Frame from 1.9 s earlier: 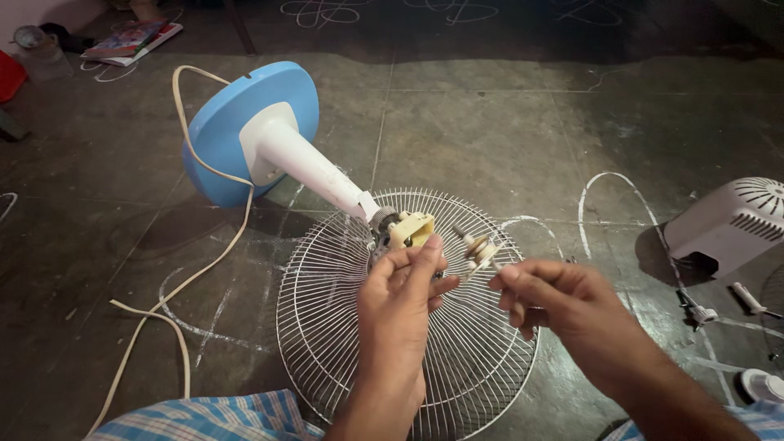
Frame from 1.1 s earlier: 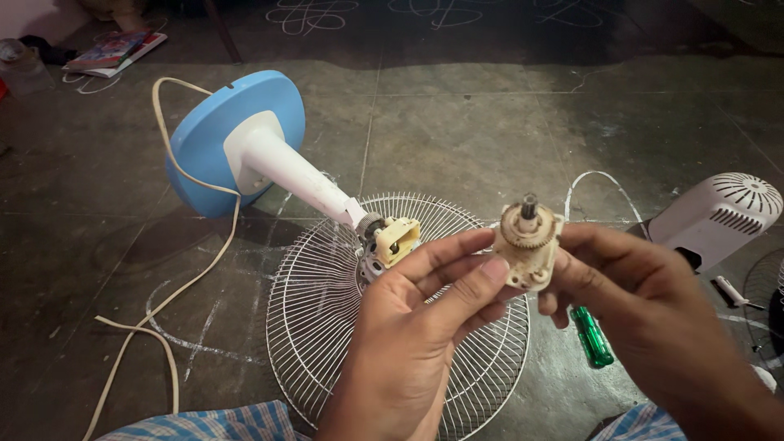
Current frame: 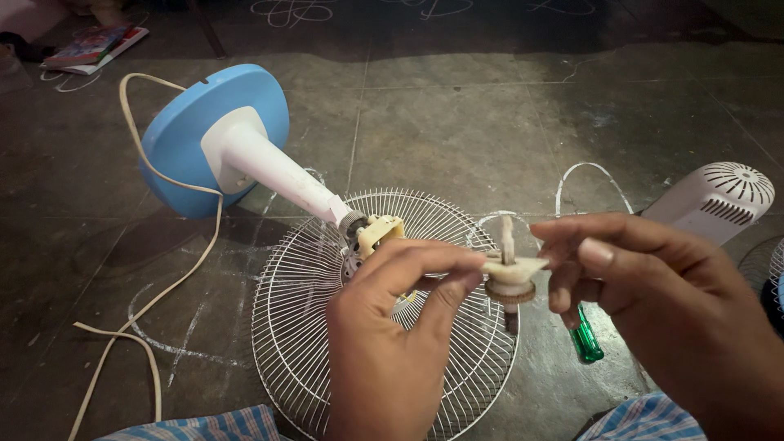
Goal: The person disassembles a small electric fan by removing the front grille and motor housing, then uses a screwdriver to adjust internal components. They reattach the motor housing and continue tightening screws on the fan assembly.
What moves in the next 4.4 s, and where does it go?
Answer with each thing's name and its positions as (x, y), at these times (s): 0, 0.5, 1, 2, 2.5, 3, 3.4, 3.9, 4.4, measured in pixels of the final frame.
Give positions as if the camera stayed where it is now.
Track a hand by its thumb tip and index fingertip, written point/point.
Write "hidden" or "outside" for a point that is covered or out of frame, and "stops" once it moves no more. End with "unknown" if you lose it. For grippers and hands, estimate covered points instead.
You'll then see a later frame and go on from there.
cream plastic gear assembly with metal shaft: (511, 274) (526, 293) (584, 287) (666, 298) (659, 301) (651, 306) (645, 294) stops
left hand: (474, 277)/(477, 256) (491, 302)/(511, 276) (554, 298)/(548, 245) (656, 357)/(632, 333) (654, 342)/(635, 333) (648, 344)/(620, 323) (639, 340)/(615, 314) (620, 315)/(617, 303) (636, 320)/(613, 288)
right hand: (596, 254)/(555, 242) (575, 269)/(565, 247) (648, 285)/(646, 272) (669, 299)/(674, 303) (659, 291)/(658, 291) (657, 296)/(656, 300) (693, 304)/(666, 290) (734, 285)/(716, 275) (668, 313)/(680, 310)

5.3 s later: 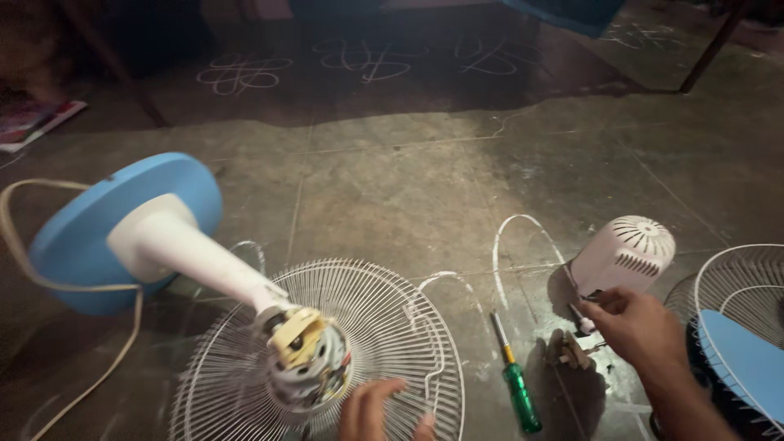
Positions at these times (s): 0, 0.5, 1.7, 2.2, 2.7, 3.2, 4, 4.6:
green-handled screwdriver: (513, 371) (513, 371) (513, 371) (513, 371) (531, 371) (490, 331) (353, 294) (348, 300)
left hand: (425, 405)/(399, 377) (235, 341)/(236, 335) (287, 348)/(286, 349) (286, 347)/(286, 347) (288, 347)/(285, 346) (288, 345)/(286, 344) (293, 343)/(291, 347) (298, 344)/(292, 349)
right hand: (581, 308)/(602, 307) (483, 301)/(490, 289) (375, 393)/(388, 343) (495, 385)/(513, 360) (536, 384)/(552, 368) (490, 338)/(517, 321) (391, 290)/(401, 238) (388, 298)/(397, 249)

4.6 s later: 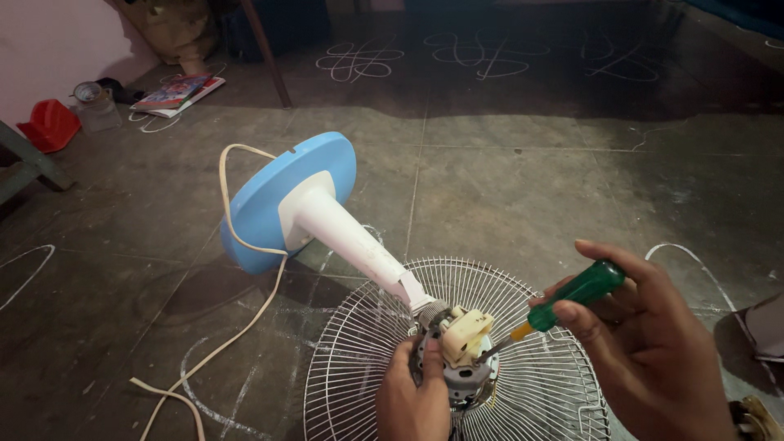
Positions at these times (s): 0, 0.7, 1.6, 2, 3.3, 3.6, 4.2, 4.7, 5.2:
green-handled screwdriver: (554, 309) (474, 318) (518, 345) (498, 359) (459, 390) (469, 365) (470, 376) (467, 384) (457, 381)
left hand: (433, 339)/(417, 342) (434, 339)/(421, 336) (516, 329)/(505, 311) (514, 337)/(505, 315) (506, 351)/(491, 335) (505, 346)/(495, 314) (517, 347)/(504, 322) (524, 340)/(517, 313) (516, 338)/(502, 317)
right hand: (569, 312)/(582, 261) (470, 309)/(467, 253) (504, 276)/(498, 248) (477, 226)/(510, 289) (429, 276)/(468, 316) (454, 274)/(490, 249) (481, 291)/(506, 280) (504, 310)/(502, 288) (513, 303)/(492, 288)

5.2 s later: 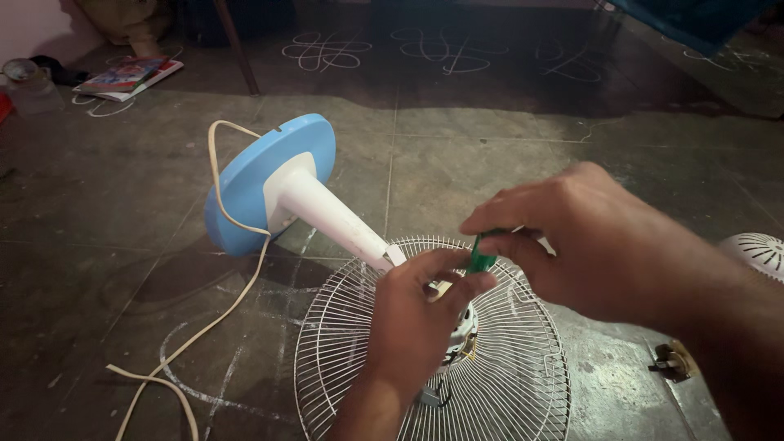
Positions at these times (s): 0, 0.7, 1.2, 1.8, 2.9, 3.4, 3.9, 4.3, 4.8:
green-handled screwdriver: (481, 257) (492, 266) (485, 275) (487, 251) (474, 282) (475, 277) (475, 271) (502, 246) hidden
left hand: (494, 282)/(479, 269) (500, 293)/(491, 264) (513, 295)/(481, 271) (497, 287)/(497, 267) (486, 299)/(494, 284) (490, 314)/(480, 291) (494, 286)/(477, 266) (486, 304)/(479, 288) (480, 327)/(475, 301)
right hand: (492, 249)/(473, 240) (489, 259)/(512, 247) (485, 273)/(489, 268) (469, 283)/(450, 251) (470, 195)/(490, 259) (471, 206)/(508, 277) (490, 219)/(479, 247) (480, 185)/(522, 271) (517, 257)/(549, 267)

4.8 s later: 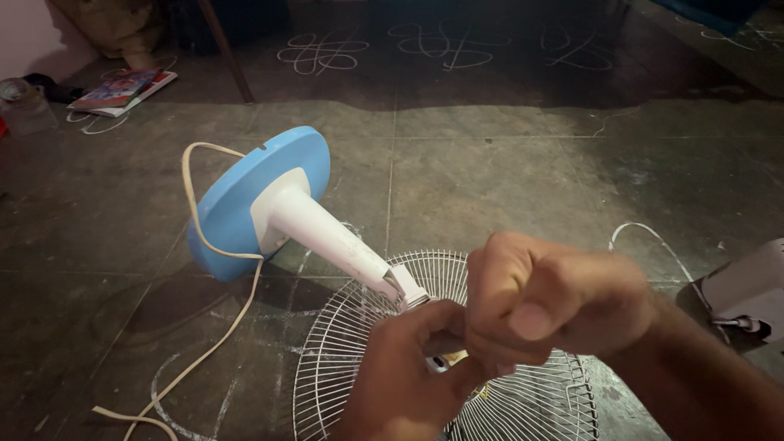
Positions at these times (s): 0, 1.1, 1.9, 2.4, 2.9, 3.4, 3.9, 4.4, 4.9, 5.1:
green-handled screwdriver: hidden hidden (495, 315) (495, 324) (491, 327) (487, 330) (479, 330) (494, 335) (498, 332) (501, 320)
left hand: (495, 368)/(487, 336) (466, 358)/(462, 296) (507, 335)/(501, 319) (523, 336)/(511, 317) (501, 347)/(510, 331) (508, 338)/(509, 312) (505, 333)/(502, 319) (506, 342)/(511, 319) (506, 338)/(507, 312) (502, 339)/(513, 309)
right hand: (535, 305)/(573, 310) (515, 255)/(550, 317) (502, 234)/(529, 300) (515, 235)/(561, 296) (479, 282)/(537, 298) (494, 235)/(523, 298) (499, 223)/(545, 270) (475, 245)/(494, 306) (451, 265)/(513, 302) (494, 231)/(518, 292)

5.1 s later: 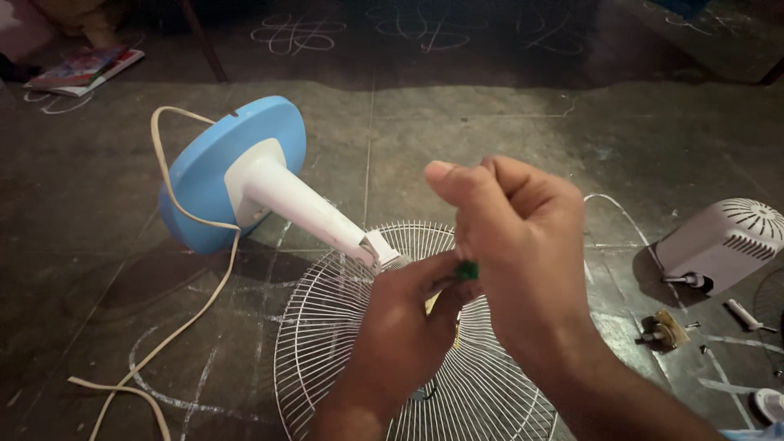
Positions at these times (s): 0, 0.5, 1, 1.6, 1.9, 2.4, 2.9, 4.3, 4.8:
green-handled screwdriver: (467, 269) (463, 277) (459, 284) (453, 277) (465, 280) hidden hidden hidden (476, 259)
left hand: (470, 292)/(481, 264) (479, 294)/(478, 287) (478, 299)/(487, 279) (475, 294)/(472, 283) (471, 297)/(486, 272) (472, 302)/(478, 292) (468, 295)/(479, 283) (478, 306)/(484, 286) (475, 298)/(468, 262)
right hand: (457, 179)/(479, 235) (465, 220)/(510, 244) (453, 183)/(480, 264) (476, 168)/(511, 233) (466, 186)/(477, 249) (477, 220)/(519, 262) (443, 190)/(463, 253) (471, 253)/(535, 277) (474, 262)/(493, 232)

